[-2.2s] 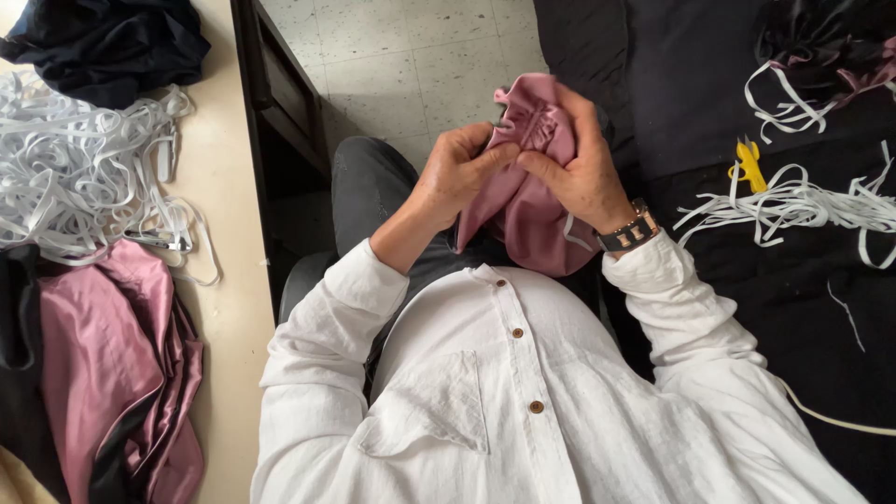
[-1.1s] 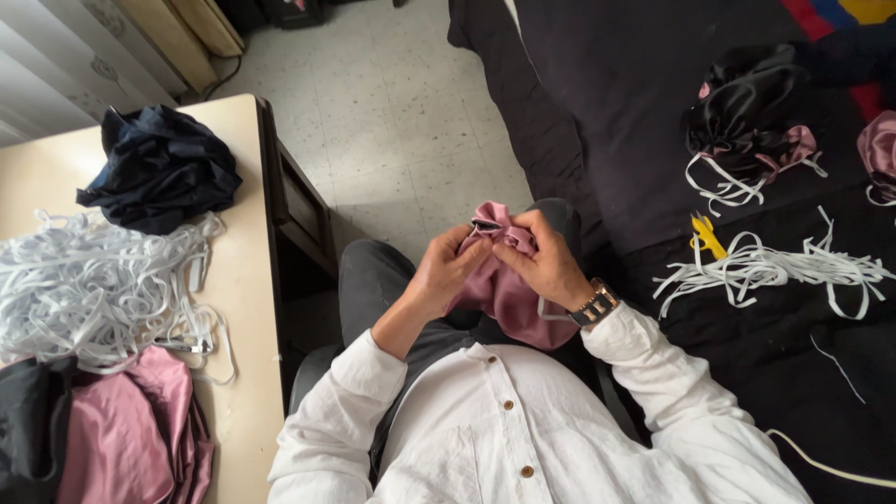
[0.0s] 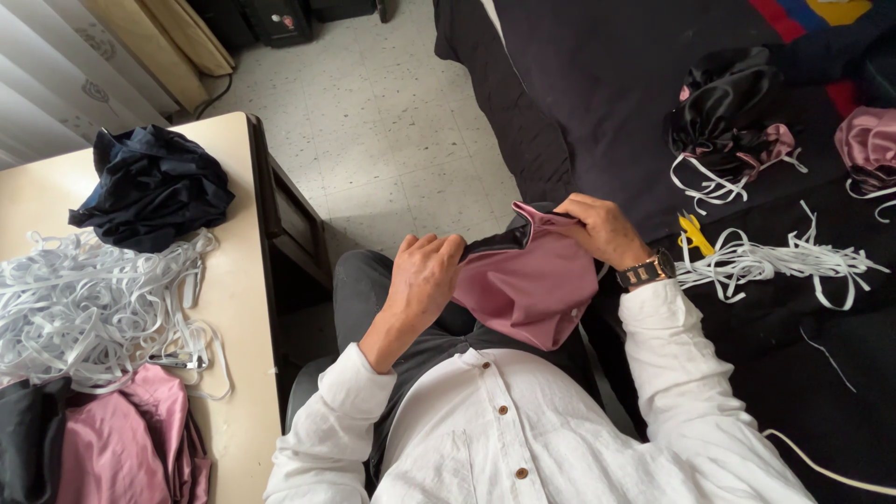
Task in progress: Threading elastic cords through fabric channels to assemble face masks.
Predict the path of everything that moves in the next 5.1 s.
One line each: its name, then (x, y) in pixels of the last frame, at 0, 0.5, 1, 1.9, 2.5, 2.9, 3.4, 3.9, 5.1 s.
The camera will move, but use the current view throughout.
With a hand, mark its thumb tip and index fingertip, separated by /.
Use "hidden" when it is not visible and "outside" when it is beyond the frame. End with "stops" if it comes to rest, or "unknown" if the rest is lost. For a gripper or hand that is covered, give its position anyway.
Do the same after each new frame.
pink and black satin fabric piece with white elastic: (526, 277) (517, 301) (514, 292) (510, 284) (506, 293) (507, 286) (507, 287) (505, 286) (516, 277)
left hand: (454, 259)/(454, 255) (480, 274)/(472, 266) (486, 263)/(481, 256) (494, 265)/(485, 266) (483, 254)/(483, 265) (483, 258)/(484, 269) (490, 266)/(490, 259) (483, 253)/(490, 256) (449, 261)/(451, 257)
right hand: (556, 224)/(554, 212) (503, 295)/(488, 234) (510, 250)/(514, 229) (509, 238)/(514, 216) (491, 265)/(497, 239) (497, 259)/(504, 216) (505, 253)/(514, 227) (498, 260)/(499, 232) (555, 241)/(551, 213)

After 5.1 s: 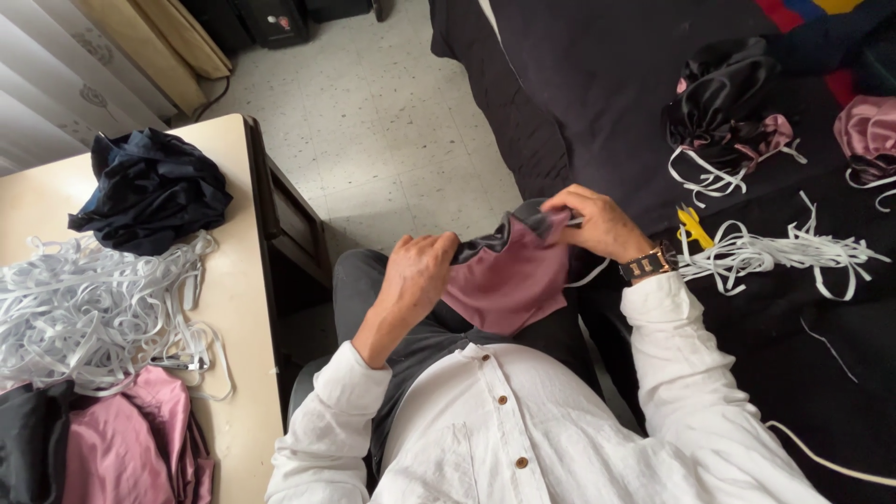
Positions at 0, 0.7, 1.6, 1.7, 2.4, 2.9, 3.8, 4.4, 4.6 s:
pink and black satin fabric piece with white elastic: (511, 273) (500, 284) (487, 274) (485, 276) (486, 272) (497, 270) (499, 267) (493, 278) (494, 284)
left hand: (444, 258)/(446, 255) (475, 260)/(476, 252) (472, 246)/(472, 263) (473, 245)/(474, 262) (469, 245)/(472, 255) (480, 257)/(479, 265) (482, 262)/(477, 267) (478, 254)/(477, 268) (473, 261)/(471, 255)
right hand: (549, 236)/(544, 208) (505, 237)/(502, 217) (477, 269)/(490, 211) (477, 266)/(484, 228) (476, 272)/(483, 224) (502, 243)/(508, 219) (501, 244)/(514, 216) (488, 262)/(494, 236) (499, 262)/(493, 227)

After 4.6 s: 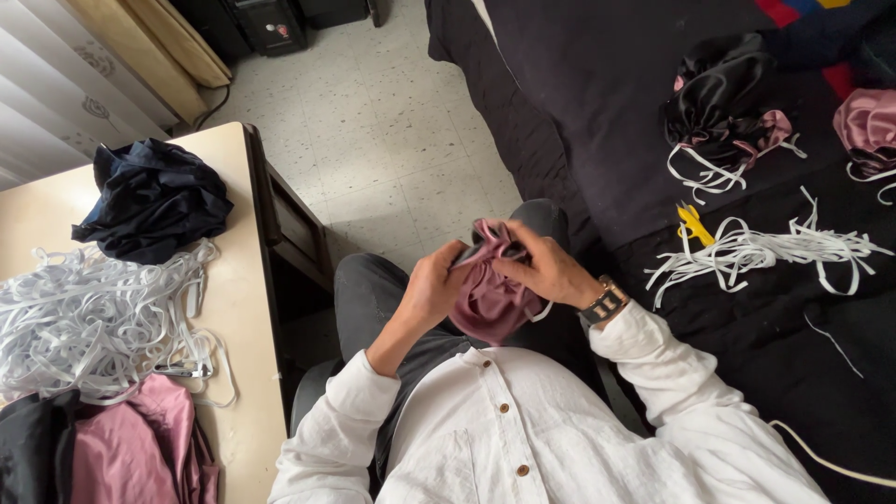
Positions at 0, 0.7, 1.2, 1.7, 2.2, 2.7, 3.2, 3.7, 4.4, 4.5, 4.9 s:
pink and black satin fabric piece with white elastic: (493, 286) (500, 246) (496, 304) (495, 299) (487, 299) (487, 296) (486, 291) (478, 295) (491, 298) (487, 296) (461, 274)
left hand: (471, 263)/(469, 256) (441, 258)/(440, 252) (466, 281)/(464, 279) (481, 273)/(469, 257) (482, 264)/(477, 258) (461, 274)/(464, 256) (471, 269)/(480, 263) (474, 276)/(483, 279) (479, 284)/(486, 259) (475, 279)/(479, 254) (427, 229)/(434, 219)
right hand: (497, 264)/(491, 228) (552, 219)/(551, 203) (501, 272)/(481, 252) (501, 258)/(503, 246) (504, 297)/(482, 244) (505, 299)/(484, 243) (502, 276)/(502, 237) (499, 292)/(500, 267) (503, 293)/(490, 264) (497, 277)/(487, 244) (503, 252)/(502, 234)

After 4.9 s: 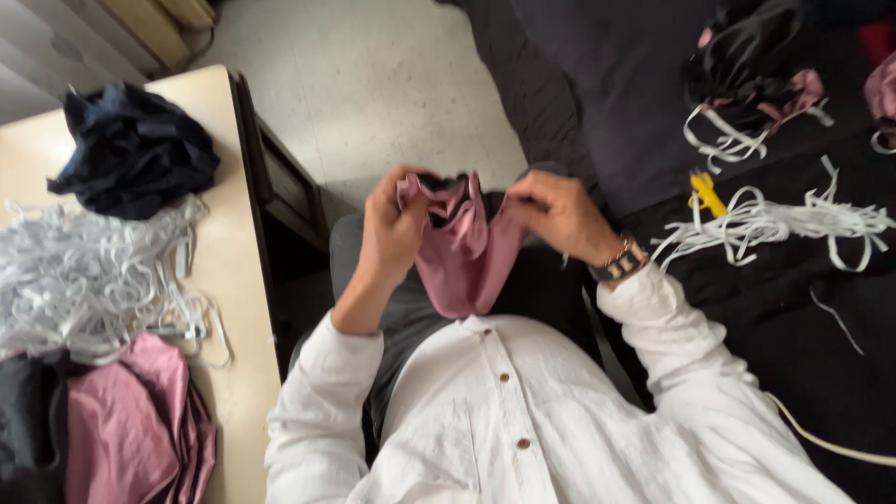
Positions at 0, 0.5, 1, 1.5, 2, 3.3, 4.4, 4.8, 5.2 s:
pink and black satin fabric piece with white elastic: (462, 241) (418, 199) (447, 232) (467, 216) (484, 249) (490, 247) (495, 250) (499, 230) (489, 235)
left hand: (427, 192)/(435, 181) (352, 158)/(370, 154) (407, 184)/(421, 180) (429, 191)/(435, 181) (480, 202)/(483, 186) (468, 208)/(461, 193) (477, 212)/(469, 183) (475, 220)/(476, 199) (467, 200)/(459, 204)
right hand: (507, 218)/(507, 199) (504, 189)/(498, 169) (484, 198)/(478, 174) (524, 180)/(520, 173) (472, 248)/(468, 216) (506, 193)/(490, 158) (492, 219)/(475, 174) (512, 178)/(507, 163) (513, 201)/(506, 157)

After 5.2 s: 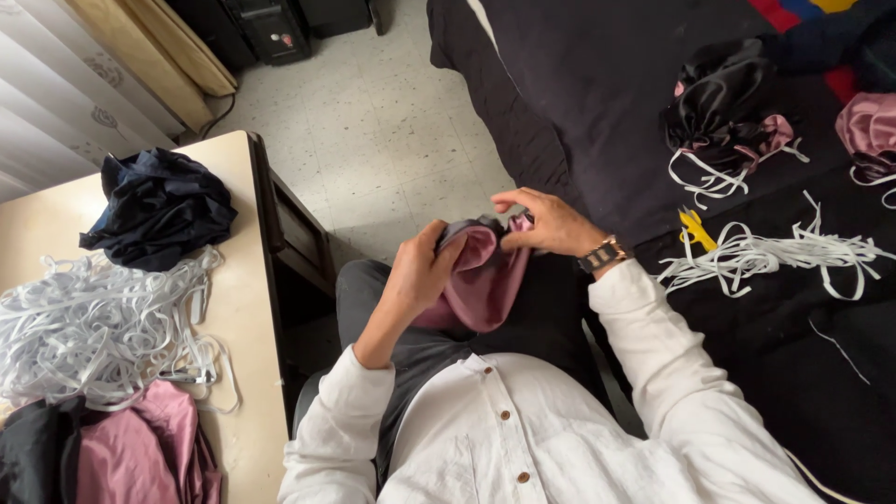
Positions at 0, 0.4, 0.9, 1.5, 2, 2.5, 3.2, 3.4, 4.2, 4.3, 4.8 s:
pink and black satin fabric piece with white elastic: (482, 272) (482, 285) (493, 272) (478, 275) (494, 270) (481, 264) (492, 253) (483, 255) (478, 261) (475, 261) (485, 260)
left hand: (459, 239)/(452, 244) (460, 259)/(475, 242) (473, 243)/(476, 237) (460, 236)/(477, 237) (477, 264)/(455, 266) (466, 244)/(466, 254) (480, 251)/(479, 246) (467, 243)/(476, 249) (463, 245)/(473, 246) (463, 244)/(470, 248) (472, 246)/(478, 247)
right hand: (504, 239)/(496, 198) (478, 252)/(466, 220) (494, 225)/(498, 207) (477, 242)/(478, 205) (496, 219)/(501, 201) (476, 244)/(483, 194) (494, 224)/(505, 201) (477, 245)/(488, 197) (475, 244)/(486, 202) (470, 257)/(480, 204) (486, 236)/(496, 204)

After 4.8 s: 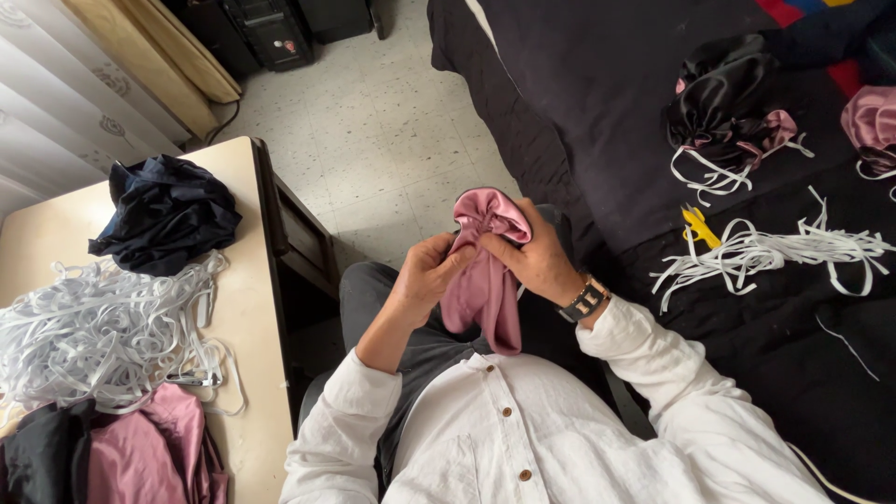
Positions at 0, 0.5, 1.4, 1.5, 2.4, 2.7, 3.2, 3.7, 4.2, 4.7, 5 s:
pink and black satin fabric piece with white elastic: (484, 263) (477, 259) (479, 235) (478, 237) (481, 235) (480, 240) (471, 238) (476, 242) (485, 240) (483, 269) (517, 208)
left hand: (471, 250)/(478, 250) (465, 245)/(467, 250) (464, 230)/(467, 231) (466, 229)/(469, 228) (467, 223)/(470, 225) (465, 226)/(473, 218) (456, 227)/(464, 218) (460, 228)/(467, 223) (465, 233)/(476, 240) (470, 251)/(448, 256) (456, 251)/(444, 245)
right hand: (485, 240)/(495, 208) (473, 255)/(484, 200) (476, 230)/(488, 197) (477, 229)/(490, 203) (471, 247)/(484, 198) (479, 229)/(492, 203) (467, 246)/(477, 193) (469, 250)/(477, 204) (491, 227)/(494, 207) (502, 226)/(501, 214) (563, 163)/(564, 158)

